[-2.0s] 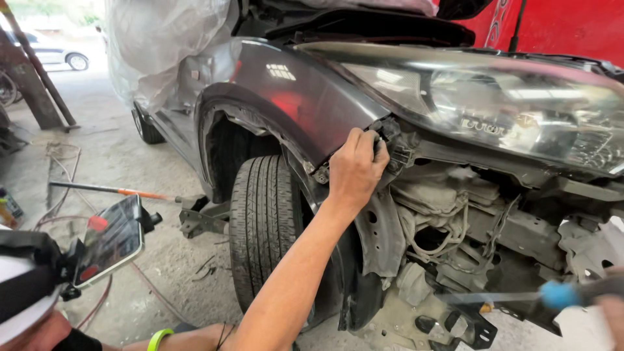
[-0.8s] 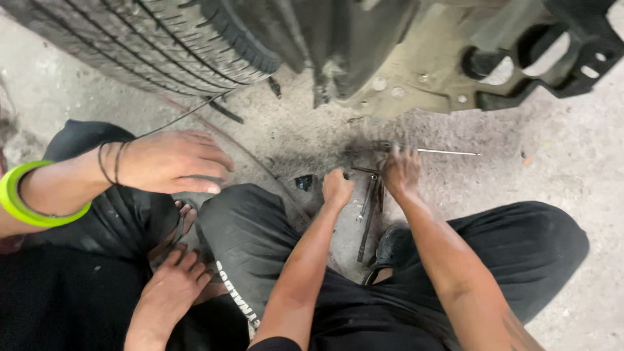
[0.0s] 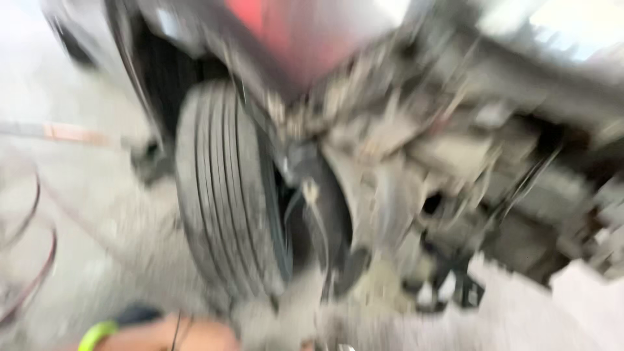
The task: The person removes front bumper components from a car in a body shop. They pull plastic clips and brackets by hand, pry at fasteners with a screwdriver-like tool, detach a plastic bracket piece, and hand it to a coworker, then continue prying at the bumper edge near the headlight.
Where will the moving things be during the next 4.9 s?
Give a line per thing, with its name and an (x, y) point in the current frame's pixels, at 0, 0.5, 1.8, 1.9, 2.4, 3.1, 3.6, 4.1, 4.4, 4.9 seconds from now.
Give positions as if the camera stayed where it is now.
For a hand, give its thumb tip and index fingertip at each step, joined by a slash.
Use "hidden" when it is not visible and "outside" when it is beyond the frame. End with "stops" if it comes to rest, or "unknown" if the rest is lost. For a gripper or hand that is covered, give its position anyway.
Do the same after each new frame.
bent metal clip pry tool: outside (533, 127) (503, 48) (507, 51) (500, 50) (485, 60) (530, 49) (434, 138) (421, 143) (398, 134)
dusty black plastic bumper bracket: (341, 88) (356, 81) (354, 91) (354, 91) (352, 89) (361, 92) (359, 88) (354, 85) (352, 83) (361, 87)
left hand: (325, 327)/(320, 312) (286, 139)/(303, 134) (290, 122)/(306, 123) (289, 123)/(305, 121) (283, 115)/(306, 120) (288, 117)/(311, 121) (285, 113)/(309, 117) (284, 111)/(307, 114) (282, 113)/(302, 117) (287, 114)/(313, 118)
right hand: (372, 320)/(378, 309) (515, 168)/(509, 127) (527, 80)/(515, 90) (527, 81)/(514, 94) (531, 81)/(537, 96) (541, 103)/(527, 98) (560, 102)/(562, 109) (418, 159)/(411, 143) (410, 152)/(394, 138) (395, 147)/(388, 122)

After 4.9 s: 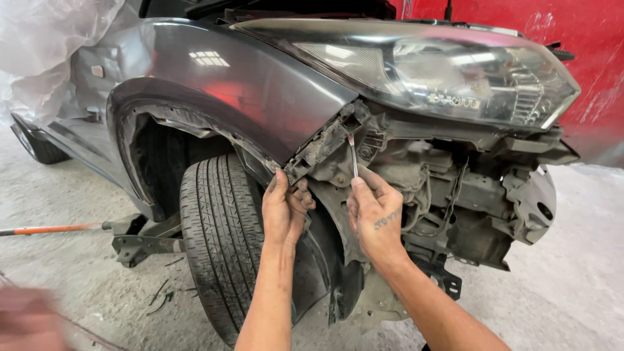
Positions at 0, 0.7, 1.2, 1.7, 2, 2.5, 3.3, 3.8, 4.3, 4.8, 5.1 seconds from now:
bent metal clip pry tool: (355, 169) (404, 161) (401, 131) (404, 122) (401, 122) (398, 120) (398, 120) (397, 117) (398, 125) (394, 125) (404, 125)
right hand: (357, 179)/(349, 164) (409, 177)/(402, 167) (413, 137)/(413, 131) (419, 134)/(411, 122) (422, 137)/(405, 119) (423, 133)/(398, 114) (427, 133)/(402, 115) (425, 130)/(399, 114) (424, 135)/(402, 121) (425, 140)/(395, 120) (438, 125)/(434, 127)

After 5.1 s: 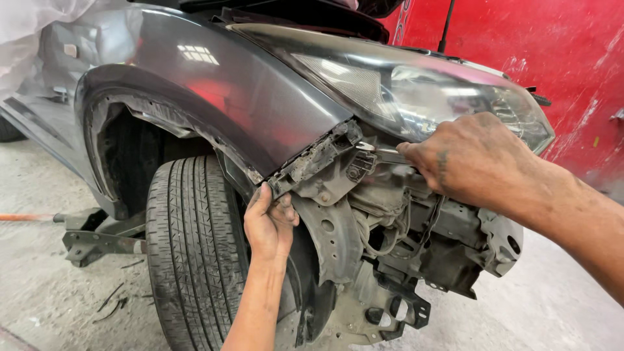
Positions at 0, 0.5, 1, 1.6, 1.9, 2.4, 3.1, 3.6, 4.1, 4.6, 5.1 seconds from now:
bent metal clip pry tool: (392, 151) (387, 153) (386, 151) (381, 151) (379, 163) (365, 135) (351, 129) (372, 130) (387, 176) (399, 245) (396, 254)
dusty black plastic bumper bracket: (313, 159) (317, 160) (315, 159) (312, 160) (296, 164) (301, 163) (309, 174) (346, 178) (346, 222) (331, 259) (337, 253)
left hand: (262, 186)/(276, 187) (263, 184)/(280, 184) (265, 184)/(279, 183) (266, 192)/(279, 191) (255, 191)/(268, 193) (256, 198)/(264, 198) (283, 211)/(282, 196) (349, 205)/(333, 173) (323, 261)/(315, 232) (292, 265)/(263, 235) (283, 248)/(287, 230)
right hand: (425, 156)/(420, 156) (417, 160)/(390, 147) (426, 171)/(389, 144) (421, 173)/(386, 147) (409, 187)/(394, 161) (367, 150)/(363, 139) (346, 141)/(355, 135) (377, 150)/(367, 135) (387, 199)/(376, 178) (393, 262)/(390, 248) (398, 267)/(389, 267)

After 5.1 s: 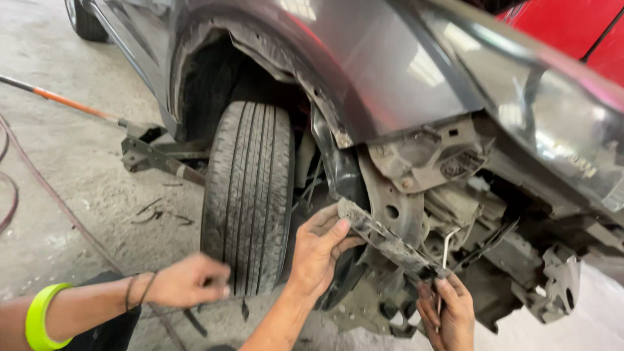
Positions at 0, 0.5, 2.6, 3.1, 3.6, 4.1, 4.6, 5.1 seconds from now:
bent metal clip pry tool: (444, 265) (428, 281) hidden hidden hidden (418, 171) (424, 180) (421, 171)
dusty black plastic bumper bracket: (388, 243) (378, 255) hidden hidden hidden hidden hidden hidden
left hand: (344, 220)/(350, 204) (346, 237)/(359, 232) (373, 147)/(389, 139) (363, 151)/(386, 146) (367, 150)/(387, 144) (382, 150)/(395, 146) stops
right hand: (442, 278)/(431, 274) (426, 299)/(413, 295) unknown

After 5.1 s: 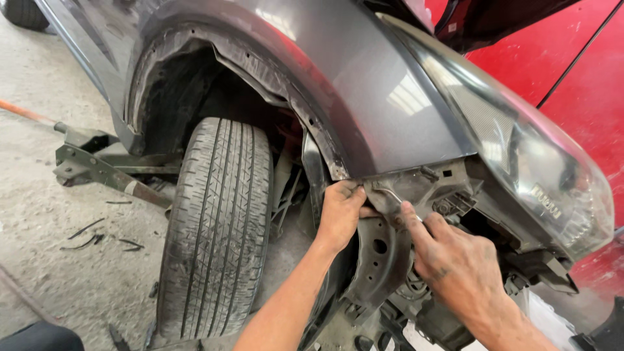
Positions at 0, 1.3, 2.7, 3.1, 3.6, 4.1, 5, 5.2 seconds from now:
bent metal clip pry tool: (408, 208) (378, 188) (420, 221) (408, 210) (401, 202) (360, 241) (360, 226) (368, 232)
left hand: (364, 185)/(377, 183) (360, 186)/(370, 185) (360, 180)/(376, 177) (358, 177)/(373, 181) (355, 179)/(371, 181) (350, 180)/(360, 185) (351, 180)/(362, 183) (353, 180)/(365, 182)
right hand: (426, 245)/(409, 204) (383, 193)/(387, 181) (430, 239)/(427, 216) (431, 232)/(422, 219) (423, 219)/(424, 223) (359, 252)/(354, 258) (365, 235)/(362, 233) (369, 241)/(370, 234)

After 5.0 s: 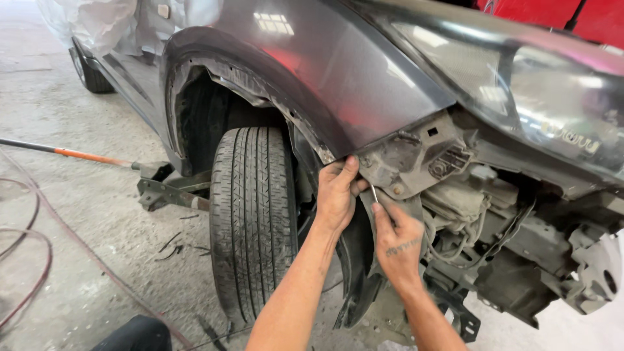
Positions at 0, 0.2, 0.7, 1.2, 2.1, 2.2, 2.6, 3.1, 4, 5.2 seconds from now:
bent metal clip pry tool: (376, 200) (386, 204) (387, 197) (385, 195) (406, 154) (402, 155) (410, 156) (413, 148) (407, 140) (413, 148)
left hand: (352, 156)/(368, 157) (354, 156)/(370, 155) (357, 156)/(374, 156) (359, 154)/(376, 156) (370, 161)/(381, 153) (370, 161)/(382, 154) (375, 160)/(385, 152) stops
right hand: (381, 208)/(381, 207) (388, 214)/(390, 206) (387, 205)/(387, 199) (386, 203)/(388, 195) (430, 196)/(414, 155) (429, 196)/(411, 153) (448, 180)/(414, 146) (455, 160)/(409, 139) (442, 138)/(429, 124) (451, 159)/(418, 138)

